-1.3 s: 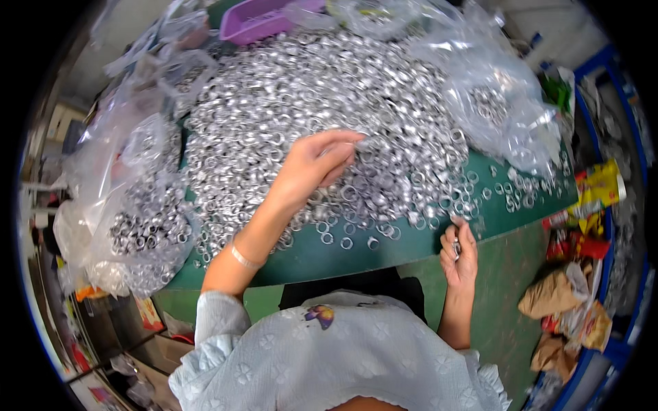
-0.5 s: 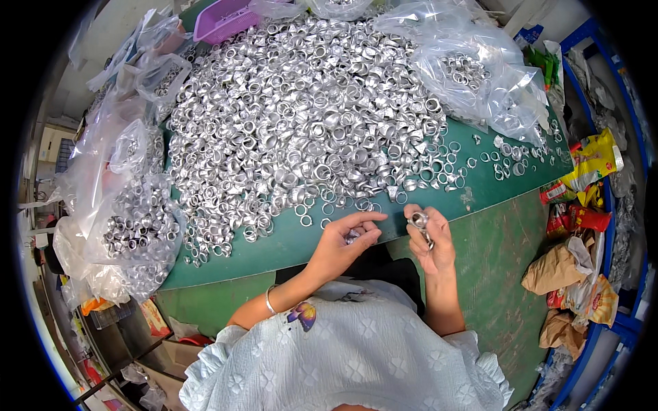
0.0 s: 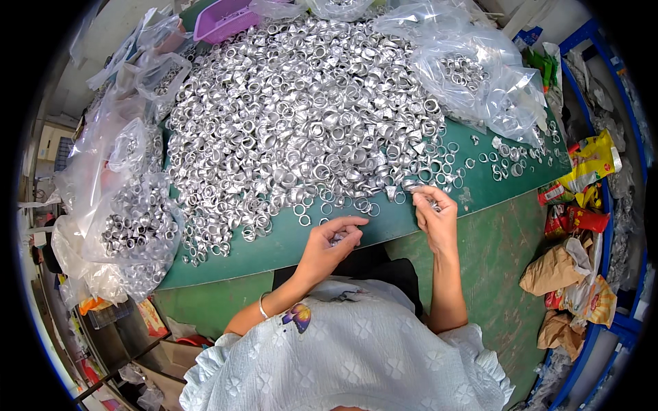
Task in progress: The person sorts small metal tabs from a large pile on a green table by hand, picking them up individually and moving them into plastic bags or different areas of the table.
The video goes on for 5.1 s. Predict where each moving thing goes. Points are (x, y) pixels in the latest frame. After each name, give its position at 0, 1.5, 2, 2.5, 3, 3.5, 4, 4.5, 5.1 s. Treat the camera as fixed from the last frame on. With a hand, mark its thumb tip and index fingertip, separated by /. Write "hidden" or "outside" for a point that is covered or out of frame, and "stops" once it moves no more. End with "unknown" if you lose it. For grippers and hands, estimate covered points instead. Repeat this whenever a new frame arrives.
handful of silver metal rings: (337, 238) (339, 242) (339, 241) (348, 239) (358, 239) (378, 225) (382, 238) (387, 223) (382, 215)
handful of silver metal rings: (434, 204) (458, 199) (444, 229) (428, 236) (469, 210) (455, 220) (468, 212) (451, 228) (423, 236)
left hand: (359, 236)/(365, 223) (361, 239)/(367, 229) (360, 237)/(368, 227) (371, 240)/(376, 222) (367, 214)/(379, 223) (400, 224)/(404, 210) (398, 219)/(408, 219) (409, 228)/(414, 216) (406, 221)/(408, 199)
right hand: (421, 194)/(416, 193) (449, 182)/(451, 186) (450, 209)/(440, 203) (423, 217)/(414, 215) (458, 196)/(463, 190) (437, 212)/(438, 209) (455, 199)/(462, 190) (451, 202)/(438, 203) (419, 208)/(406, 213)

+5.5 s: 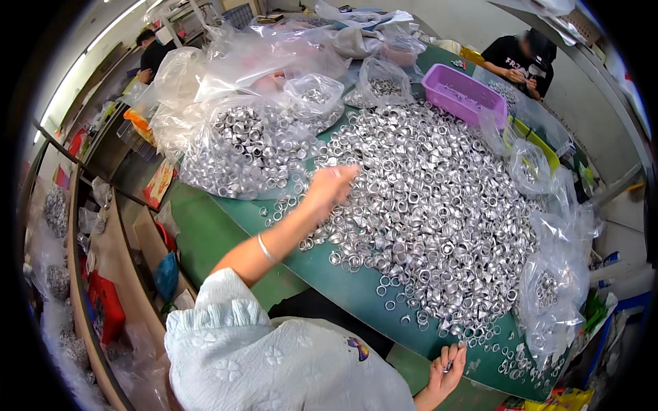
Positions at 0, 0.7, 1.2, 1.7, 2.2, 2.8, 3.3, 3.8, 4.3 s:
handful of silver metal rings: hidden hidden (390, 319) (412, 320) (432, 340) (426, 339) (426, 335) (427, 335) (427, 343)
handful of silver metal rings: (448, 367) (480, 383) (477, 376) (473, 367) (449, 366) hidden hidden (451, 366) (449, 374)
silver metal ring: hidden hidden hidden (475, 350) (445, 346) (441, 346) (444, 340) hidden hidden
left hand: (356, 169)/(357, 179) (407, 252)/(400, 264) (415, 316)/(398, 323) (424, 335)/(431, 332) (442, 357)/(457, 346) (436, 353)/(453, 345) (439, 344)/(458, 339) (433, 349)/(465, 320) (433, 351)/(468, 319)
right hand: (465, 348)/(459, 344) (483, 368)/(486, 368) (490, 350)/(498, 348) (476, 353)/(473, 352) (445, 353)/(445, 348) (487, 341)/(498, 335) (483, 346)/(492, 341) (437, 350)/(447, 346) (432, 358)/(443, 354)

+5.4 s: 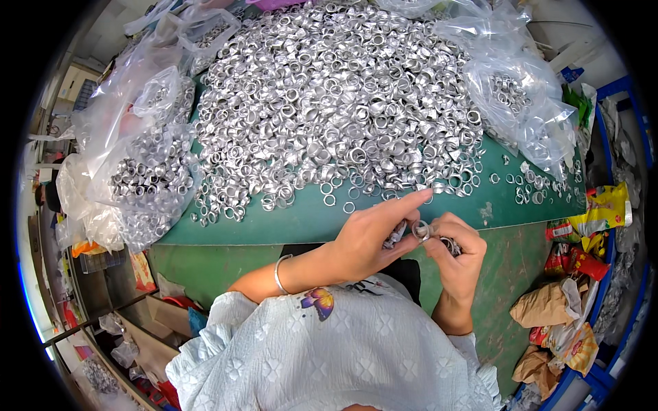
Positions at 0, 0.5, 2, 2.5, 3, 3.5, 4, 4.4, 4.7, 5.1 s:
handful of silver metal rings: (396, 235) (387, 240) (368, 228) (371, 212) (371, 194) (368, 187) (362, 199) (365, 196) (368, 194) (371, 191)
handful of silver metal rings: (450, 246) (449, 244) (436, 241) (434, 234) (430, 220) (429, 215) (425, 211) (434, 210) (455, 215) (497, 206)
silver metal ring: (422, 230) (420, 236) (415, 226) (412, 213) (396, 191) (390, 185) (385, 175) hidden hidden hidden
left hand: (418, 238)/(428, 188) (415, 244)/(429, 223) (405, 234)/(403, 226) (400, 213)/(405, 220) (394, 192)/(405, 197) (391, 182)/(402, 195) (387, 173)/(398, 184) (316, 3)/(321, 3) (381, 22)/(389, 27) (395, 195)/(397, 201)
right hand: (422, 241)/(425, 232) (422, 245)/(422, 236) (421, 232)/(419, 219) (423, 212)/(419, 212) (418, 197)/(412, 194) (415, 193)/(413, 190) (414, 188)/(412, 185) (429, 179)/(425, 178) (461, 182)/(450, 188) (488, 193)/(493, 187)

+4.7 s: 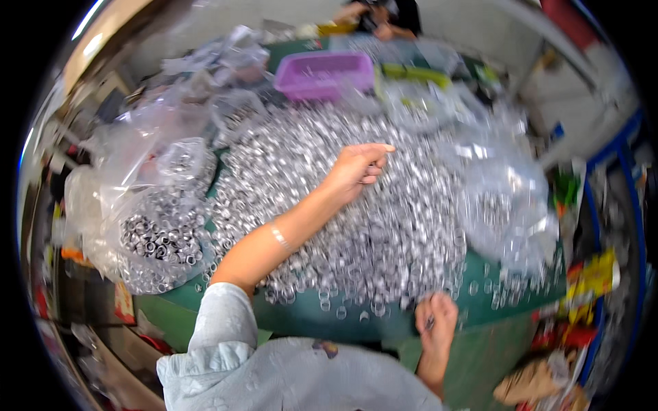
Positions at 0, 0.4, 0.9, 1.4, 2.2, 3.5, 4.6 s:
handful of silver metal rings: (355, 306) (358, 303) (353, 316) (361, 320) (382, 317) (342, 297) hidden
handful of silver metal rings: (430, 323) (472, 308) (457, 316) (441, 325) hidden (433, 261) (421, 288)
silver metal ring: hidden hidden (454, 297) (439, 304) (400, 315) (361, 292) hidden
left hand: (384, 148)/(390, 151) (379, 307)/(380, 311) (371, 321)/(374, 321) (381, 325)/(387, 320) (400, 325)/(405, 311) (363, 302)/(366, 287) (183, 159)/(193, 157)
right hand: (437, 295)/(428, 300) (464, 297)/(469, 292) (459, 298)/(463, 293) (442, 305)/(440, 304) (430, 301)/(434, 298) (429, 232)/(425, 238) (412, 263)/(407, 264)

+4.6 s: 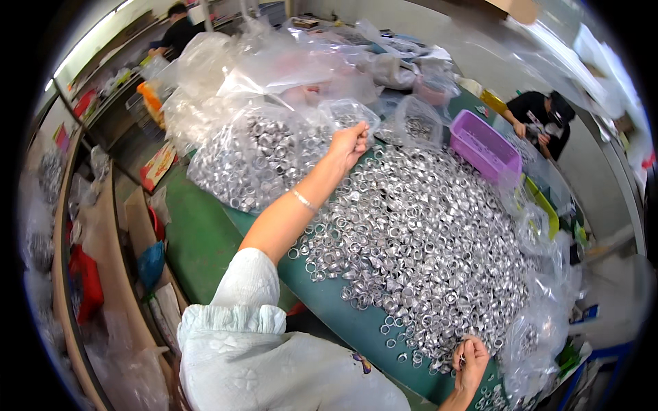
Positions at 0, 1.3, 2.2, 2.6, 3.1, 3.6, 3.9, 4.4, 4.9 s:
handful of silver metal rings: hidden (406, 366) (399, 363) (388, 351) (396, 352) (402, 355) (402, 352) (392, 329) hidden
handful of silver metal rings: (462, 361) (420, 395) (421, 393) (413, 372) (427, 379) (424, 381) (417, 383) (469, 344) hidden
left hand: (368, 127)/(375, 132) (414, 382)/(424, 375) (408, 375)/(423, 368) (399, 360)/(408, 357) (408, 363)/(418, 355) (414, 368)/(427, 358) (414, 363)/(425, 355) (408, 338)/(415, 334) (398, 311)/(405, 307)
right hand: (470, 341)/(464, 339) (412, 382)/(417, 381) (436, 384)/(426, 377) (412, 363)/(422, 361) (420, 368)/(419, 368) (414, 371)/(417, 368) (423, 372)/(424, 364) (482, 329)/(476, 328) (528, 182)/(522, 185)

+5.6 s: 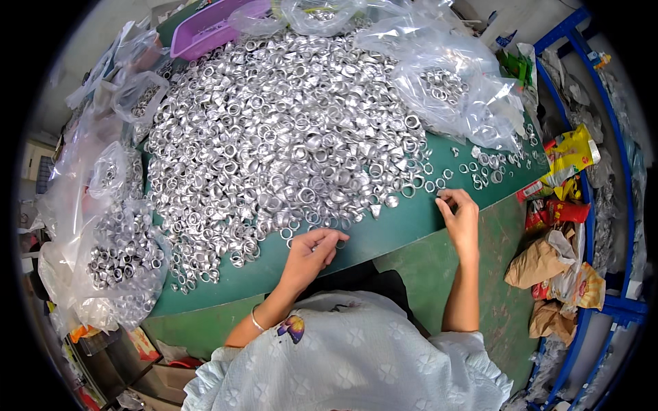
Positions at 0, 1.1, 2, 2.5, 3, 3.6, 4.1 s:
handful of silver metal rings: hidden (342, 244) (373, 229) (374, 235) (383, 222) (373, 242) (368, 225)
left hand: (336, 236)/(344, 239) (363, 234)/(366, 232) (400, 231)/(400, 203) (382, 214)/(391, 218) (411, 227)/(411, 193) (383, 225)/(393, 227) (388, 219)/(397, 221)
right hand: (440, 201)/(444, 193) (430, 170)/(433, 168) (416, 210)/(408, 205) (437, 154)/(441, 151) (415, 205)/(403, 205) (418, 183)/(416, 173) (422, 179)/(420, 172)

